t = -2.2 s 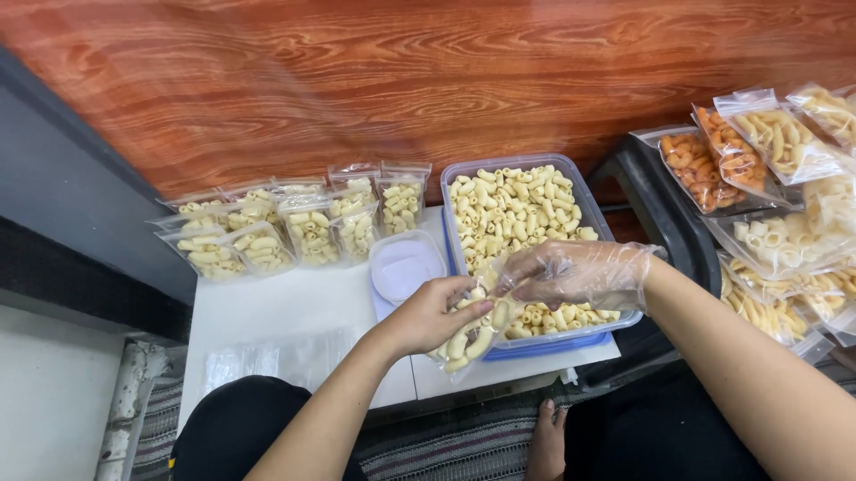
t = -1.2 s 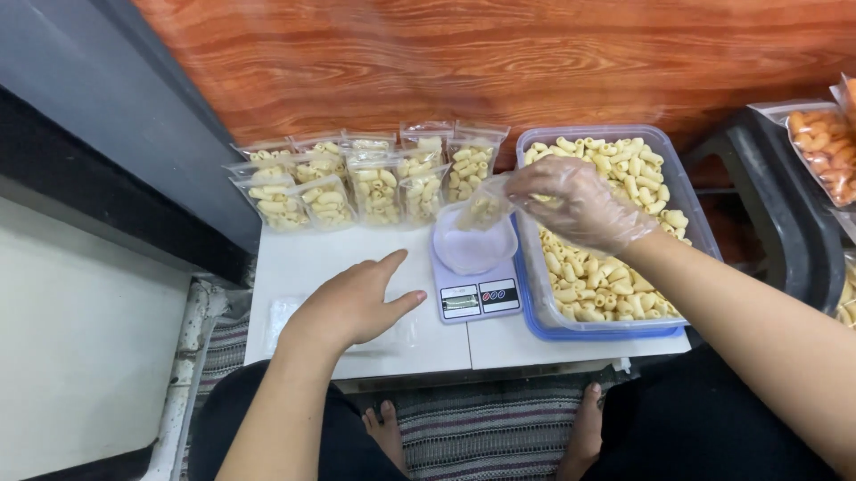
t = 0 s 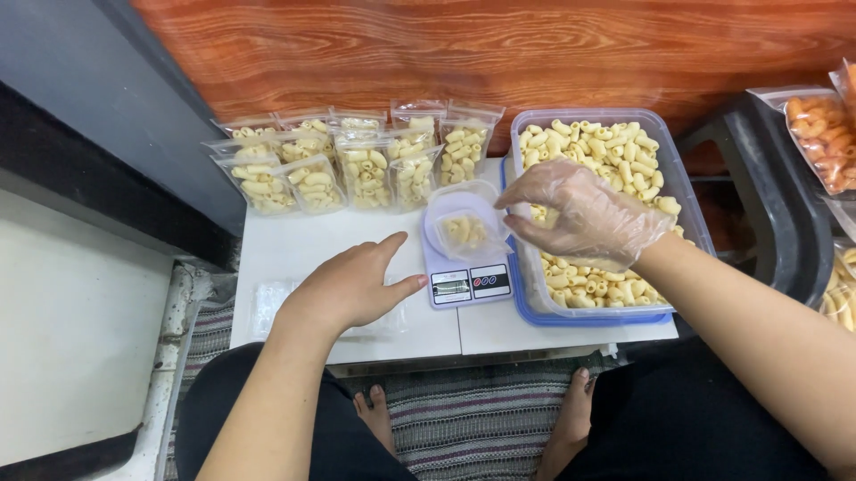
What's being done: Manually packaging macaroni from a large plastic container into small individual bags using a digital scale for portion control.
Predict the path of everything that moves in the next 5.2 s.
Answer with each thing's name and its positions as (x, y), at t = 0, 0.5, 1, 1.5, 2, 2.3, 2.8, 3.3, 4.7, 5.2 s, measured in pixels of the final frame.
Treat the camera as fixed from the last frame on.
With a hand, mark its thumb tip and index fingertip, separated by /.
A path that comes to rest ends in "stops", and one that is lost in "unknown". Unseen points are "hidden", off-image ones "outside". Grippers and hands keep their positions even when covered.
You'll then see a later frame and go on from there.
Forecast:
small clear zip bag of macaroni: (465, 230) (474, 232) (513, 221) (530, 246) (549, 249) (550, 253) (539, 248) (554, 238) (552, 238) (537, 223)
left hand: (418, 278)/(395, 239) (429, 286)/(408, 243) (554, 260)/(516, 158) (547, 274)/(524, 211) (585, 275)/(545, 218) (588, 281)/(554, 229) (551, 271)/(536, 223) (579, 262)/(551, 208) (574, 262)/(541, 202) (562, 241)/(521, 194)
right hand: (512, 215)/(502, 210) (490, 234)/(490, 227) (548, 204)/(534, 223) (558, 282)/(564, 239) (556, 270)/(562, 250) (557, 257)/(561, 253) (588, 207)/(584, 206) (598, 207)/(575, 223) (621, 207)/(593, 189) (602, 224)/(562, 219)

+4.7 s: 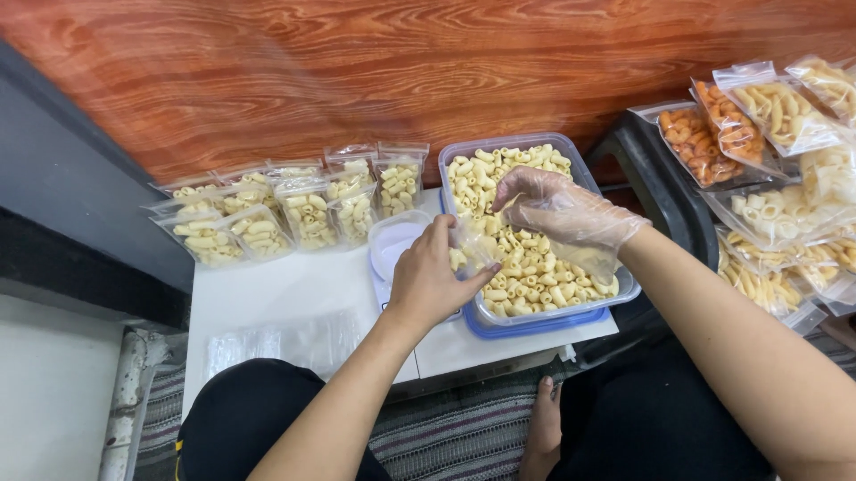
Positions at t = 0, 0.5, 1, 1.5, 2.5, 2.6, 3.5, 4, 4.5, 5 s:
small clear zip bag of macaroni: (467, 254) (445, 242) (443, 248) (452, 284) (446, 266) (443, 264) (420, 214) (403, 247) (390, 255) (390, 255)
left hand: (491, 272)/(456, 223) (476, 255)/(435, 219) (467, 263)/(438, 216) (478, 288)/(467, 262) (477, 267)/(458, 233) (473, 265)/(454, 229) (440, 235)/(399, 186) (380, 211)/(343, 183) (371, 204)/(338, 179) (370, 201)/(343, 180)
right hand: (515, 219)/(492, 206) (498, 235)/(462, 235) (459, 264)/(453, 276) (484, 252)/(488, 258) (476, 242)/(456, 240) (485, 232)/(468, 232) (469, 198)/(457, 197) (423, 250)/(417, 252) (431, 232)/(431, 236) (419, 255)/(411, 254)

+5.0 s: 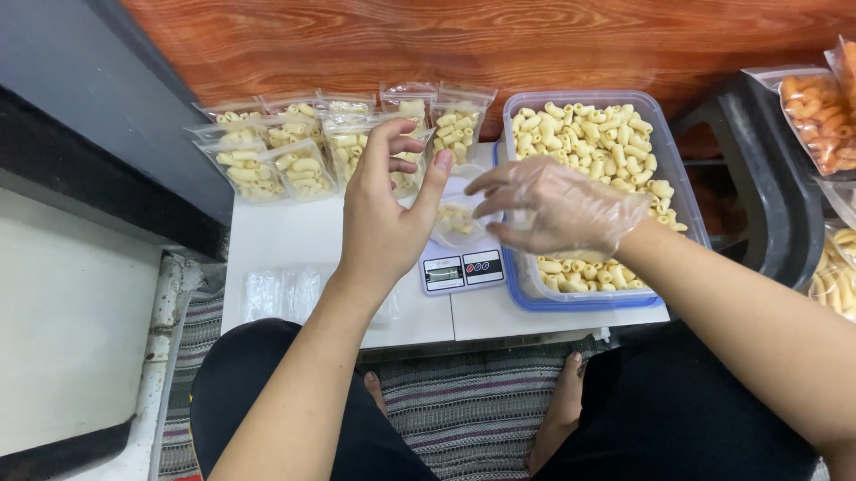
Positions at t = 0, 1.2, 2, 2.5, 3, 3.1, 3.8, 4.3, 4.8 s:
small clear zip bag of macaroni: (456, 219) (484, 200) (503, 222) (499, 216) (501, 224) (504, 228) (525, 229) (524, 244) (518, 230)
left hand: (451, 154)/(418, 124) (489, 233)/(471, 193) (538, 222)/(511, 202) (528, 231)/(511, 201) (533, 246)/(508, 204) (537, 253)/(512, 209) (546, 263)/(526, 213) (556, 253)/(533, 224) (545, 225)/(524, 205)
right hand: (489, 223)/(478, 221) (553, 248)/(534, 210) (551, 228)/(557, 219) (551, 223)/(554, 227) (574, 212)/(570, 211) (583, 188)/(569, 185) (595, 188)/(563, 170) (580, 205)/(561, 189) (623, 202)/(560, 205)

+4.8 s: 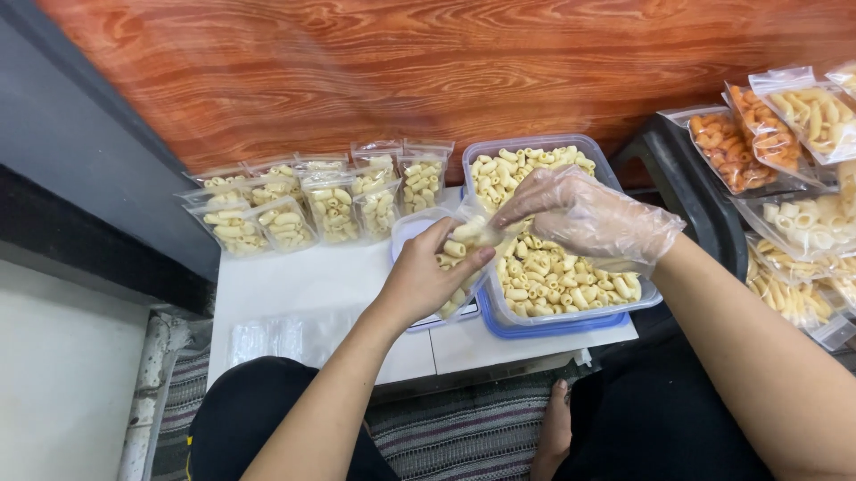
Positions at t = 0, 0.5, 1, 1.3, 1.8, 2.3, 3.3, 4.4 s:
small clear zip bag of macaroni: (464, 254) (461, 258) (461, 266) (453, 267) (441, 280) (440, 267) (441, 212) (422, 253)
left hand: (487, 248)/(471, 234) (495, 256)/(475, 235) (496, 266)/(476, 243) (485, 256)/(464, 250) (427, 224)/(444, 258) (429, 223)/(440, 256) (406, 244)/(381, 235) (344, 235)/(327, 218)
right hand: (544, 223)/(496, 230) (507, 236)/(485, 255) (508, 227)/(482, 240) (503, 225)/(466, 227) (473, 247)/(447, 234) (472, 247)/(460, 251) (464, 201)/(459, 198) (523, 200)/(519, 190)

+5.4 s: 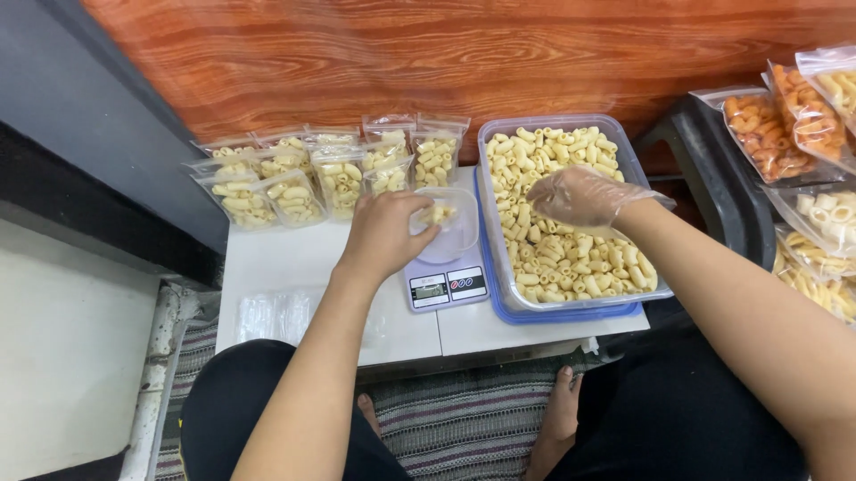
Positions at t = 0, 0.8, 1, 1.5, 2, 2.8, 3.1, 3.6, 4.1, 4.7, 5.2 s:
small clear zip bag of macaroni: (436, 215) (443, 253) (443, 255) (442, 253) (438, 258) (442, 268) (451, 255) (435, 218) (476, 129) (442, 176) (440, 168)
small clear zip bag of macaroni: (388, 180) (388, 180) (388, 180) (388, 180) (388, 180) (388, 180) (388, 180) (388, 180) (388, 180) (388, 180) (404, 202)
left hand: (433, 227)/(431, 206) (472, 226)/(464, 201) (480, 238)/(470, 223) (468, 243)/(460, 250) (443, 206)/(457, 211) (452, 213)/(460, 225) (481, 256)/(461, 255) (465, 238)/(435, 205) (339, 283)/(315, 251) (337, 274)/(315, 249) (405, 223)/(399, 184)
right hand: (538, 210)/(528, 204) (498, 210)/(466, 179) (493, 222)/(467, 219) (484, 231)/(480, 231) (486, 233)/(492, 237) (464, 229)/(483, 238) (486, 220)/(491, 229) (469, 209)/(469, 216) (522, 110)/(512, 100) (455, 173)/(458, 167) (455, 168)/(453, 161)

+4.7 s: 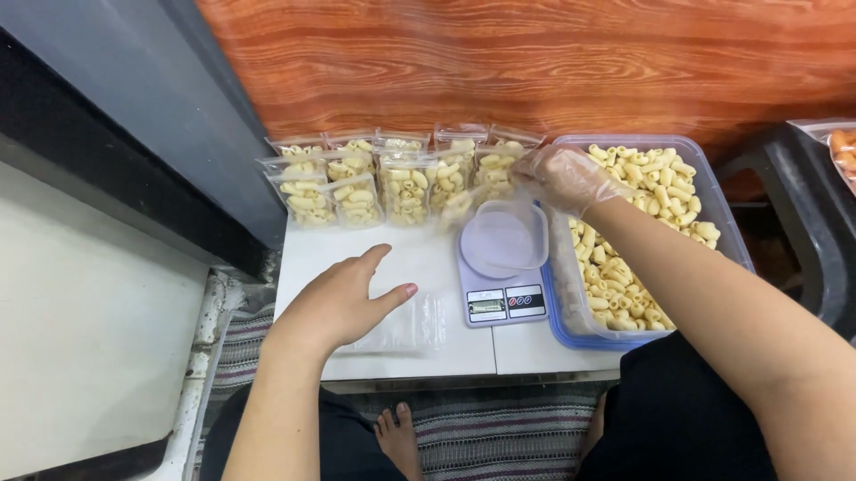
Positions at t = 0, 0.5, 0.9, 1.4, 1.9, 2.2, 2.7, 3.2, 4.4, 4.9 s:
small clear zip bag of macaroni: (356, 202) (356, 202) (356, 202) (356, 202) (356, 202) (375, 245) (361, 211) (357, 193) (349, 193) (350, 195)
small clear zip bag of macaroni: (457, 208) (460, 208) (448, 198) stops
left hand: (405, 284)/(377, 254) (460, 229)/(456, 190) (436, 190)/(436, 183) (436, 186)/(427, 163) (375, 208)/(350, 193) (384, 252)/(343, 223) (377, 239)/(325, 202) (378, 215)/(320, 170) (371, 226)/(320, 181) (374, 229)/(318, 183)
right hand: (515, 182)/(518, 175) (514, 176)/(512, 169) (520, 171)/(514, 163) (520, 170)/(510, 151) (513, 175)/(512, 160) (509, 173)/(512, 169) (506, 170)/(509, 167) (510, 176)/(517, 166) stops

